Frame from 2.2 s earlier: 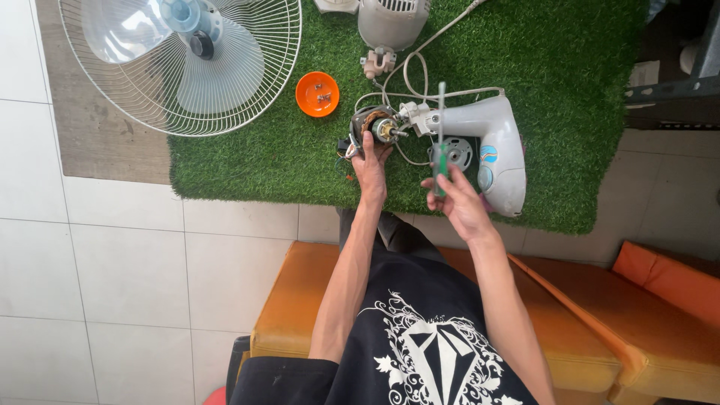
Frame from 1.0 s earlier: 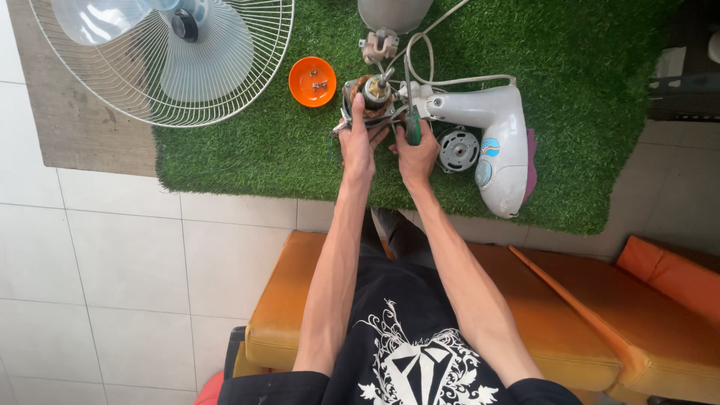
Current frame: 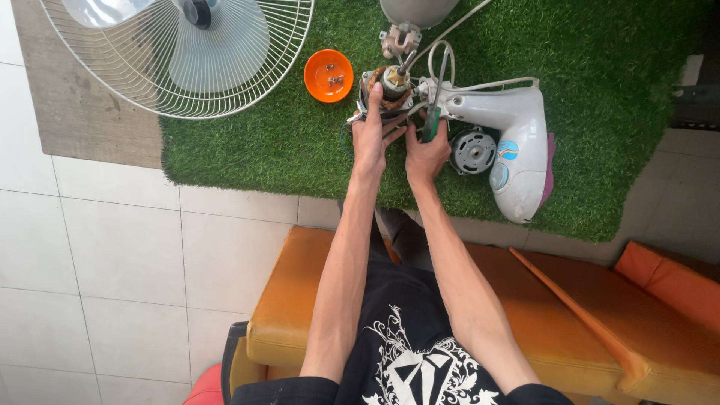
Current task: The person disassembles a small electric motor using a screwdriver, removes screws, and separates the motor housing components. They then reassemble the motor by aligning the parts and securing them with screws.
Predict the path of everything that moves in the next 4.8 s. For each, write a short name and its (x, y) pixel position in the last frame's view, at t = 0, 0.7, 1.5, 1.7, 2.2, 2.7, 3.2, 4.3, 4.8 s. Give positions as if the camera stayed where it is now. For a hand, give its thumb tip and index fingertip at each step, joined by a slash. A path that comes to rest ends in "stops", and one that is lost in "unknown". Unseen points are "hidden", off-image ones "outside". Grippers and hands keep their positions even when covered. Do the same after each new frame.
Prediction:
green-handled screwdriver: (435, 101) (446, 107) (474, 98) (463, 99) (458, 100) (458, 104) (466, 103) (458, 80) (458, 85)
left hand: (376, 91)/(388, 91) (377, 88)/(392, 92) (380, 93)/(390, 96) (381, 94)/(390, 95) (379, 97)/(386, 91) (380, 101)/(387, 97) (378, 104)/(386, 101) (379, 110)/(390, 103) (379, 110)/(387, 103)
right hand: (410, 123)/(427, 112) (413, 124)/(424, 125) (424, 114)/(438, 123) (418, 117)/(429, 121) (413, 118)/(423, 124) (414, 117)/(425, 122) (416, 120)/(430, 114) (415, 117)/(431, 108) (413, 114)/(425, 114)

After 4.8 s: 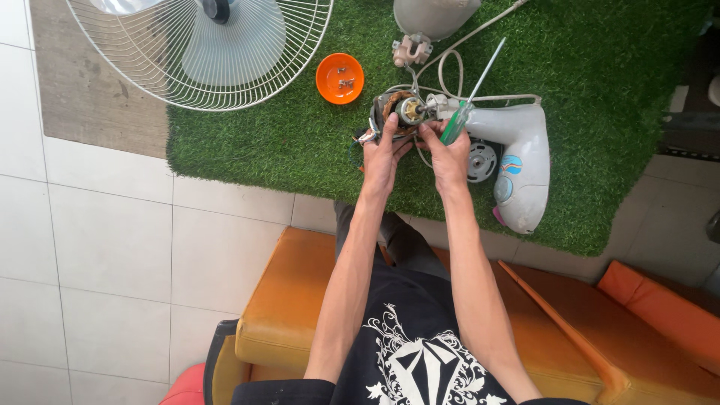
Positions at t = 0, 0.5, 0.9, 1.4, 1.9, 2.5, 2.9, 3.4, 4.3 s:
green-handled screwdriver: (468, 101) (454, 92) (457, 92) (459, 96) (455, 111) (464, 144) (477, 170) (486, 167) (501, 68)
electric fan motor: (399, 115) (395, 109) (397, 110) (397, 115) (400, 133) (403, 145) (403, 147) (406, 137) (412, 107)
left hand: (391, 119)/(398, 112) (389, 118)/(401, 120) (335, 89)/(326, 77) (332, 75)/(326, 66) (328, 74)/(325, 67) (329, 74)/(325, 73) (329, 71)/(322, 68) (331, 87)/(331, 77) (379, 144)/(361, 105)
right hand: (423, 125)/(434, 127) (419, 123)/(424, 115) (418, 118)/(423, 112) (421, 127)/(427, 121) (423, 138)/(430, 138) (431, 158)/(437, 164) (436, 178)/(445, 180) (444, 176)/(453, 180) (455, 102)/(467, 101)

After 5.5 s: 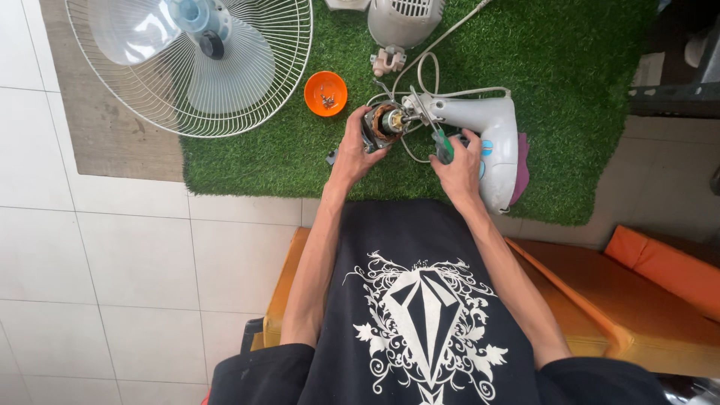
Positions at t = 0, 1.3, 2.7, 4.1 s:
green-handled screwdriver: (434, 129) (473, 114) (491, 116) (437, 119)
electric fan motor: (382, 124) (385, 119) (403, 150) (395, 139)
round metal motor end cover: (459, 146) (441, 134) (451, 144) (422, 144)
white plastic fan stand: (494, 134) (507, 129) (521, 130) (521, 128)
left hand: (389, 148)/(367, 104) (398, 141)/(369, 104) (381, 141)/(405, 160) (388, 135)/(393, 149)
right hand: (432, 158)/(449, 141) (423, 149)/(452, 137) (464, 143)/(455, 127) (410, 170)/(431, 123)

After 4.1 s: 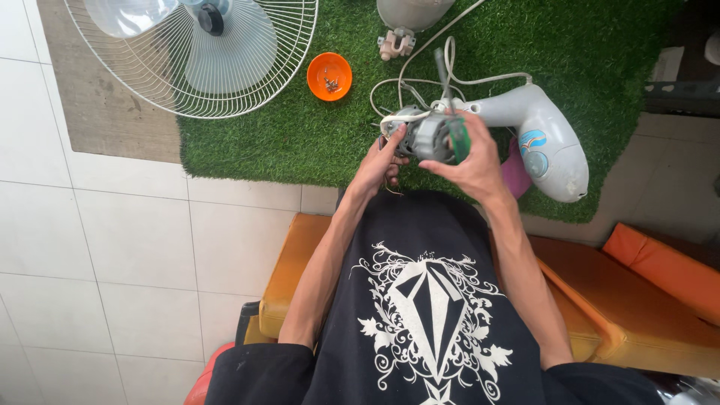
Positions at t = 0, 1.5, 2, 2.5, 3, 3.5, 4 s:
green-handled screwdriver: (452, 113) (462, 111) (441, 122) (441, 109) (460, 107) (543, 105) (496, 110)
round metal motor end cover: (434, 137) (438, 136) (433, 140) (427, 136) (434, 136) (473, 123) (437, 132)
left hand: (399, 127)/(402, 141) (384, 117)/(394, 121) (384, 114)/(397, 118) stops
right hand: (421, 165)/(446, 116) (423, 159)/(450, 112) (423, 168)/(443, 129) (409, 161)/(441, 117) (416, 158)/(450, 114) (470, 144)/(491, 108) (437, 157)/(455, 129)

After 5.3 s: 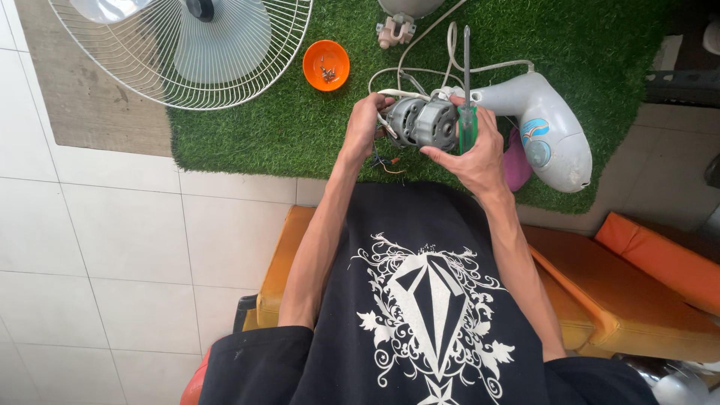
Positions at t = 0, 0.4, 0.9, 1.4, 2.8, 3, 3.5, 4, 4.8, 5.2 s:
green-handled screwdriver: (467, 96) (455, 98) (447, 101) (463, 79) (474, 100) (479, 93) (483, 88) (595, 84) (463, 127) (499, 98)
electric fan motor: (402, 120) (401, 121) (401, 121) (404, 117) (411, 104) (409, 105) (400, 104) (408, 102) stops
round metal motor end cover: (436, 125) (432, 125) (428, 127) (433, 119) (436, 111) (434, 109) (434, 109) (521, 91) (445, 146) (453, 143)
white plastic fan stand: (541, 116) (541, 116) (541, 116) (541, 116) (552, 114) (550, 116) (544, 107) (563, 125) (544, 106) (543, 104)
left hand: (378, 97)/(394, 100) (379, 98)/(394, 101) (379, 99)/(395, 100) (408, 111)/(398, 99) (431, 106)/(389, 74) (405, 92)/(385, 74) (402, 106)/(388, 85) (402, 101)/(391, 89) (400, 98)/(389, 85) (403, 100)/(388, 84)
right hand: (423, 151)/(454, 97) (415, 151)/(446, 97) (412, 153)/(443, 101) (413, 136)/(450, 103) (410, 132)/(448, 99) (412, 130)/(449, 93) (416, 131)/(448, 89) (487, 121)/(525, 78) (435, 165)/(462, 141) (453, 123)/(464, 110)

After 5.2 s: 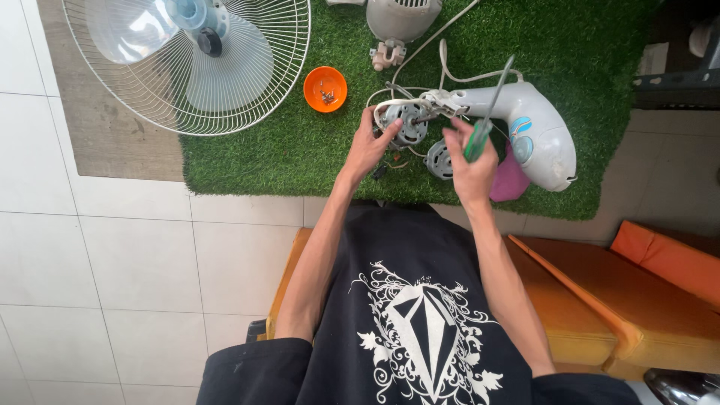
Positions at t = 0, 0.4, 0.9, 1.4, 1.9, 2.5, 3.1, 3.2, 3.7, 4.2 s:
green-handled screwdriver: (488, 115) (481, 85) (475, 71) (496, 104) (433, 187) hidden hidden hidden hidden hidden
electric fan motor: (406, 124) (405, 127) (408, 128) (398, 117) (390, 110) (388, 119) (392, 118) stops
white plastic fan stand: (530, 118) (525, 122) (520, 124) (508, 133) (501, 142) (489, 145) stops
left hand: (398, 122)/(384, 108) (409, 157)/(388, 107) (415, 151)/(396, 111) (406, 143)/(378, 108) (398, 116)/(378, 113) (383, 113)/(386, 128) (385, 115)/(391, 134) (384, 116)/(391, 138) (381, 117)/(393, 139) (376, 121)/(394, 143)
right hand: (447, 140)/(457, 127) (441, 122)/(456, 121) (438, 115)/(459, 118) (457, 129)/(459, 132) (440, 209)/(446, 203) (393, 153)/(403, 152) (400, 143)/(401, 153) (399, 144)/(400, 152) (406, 135)/(402, 156) (398, 153)/(407, 158)

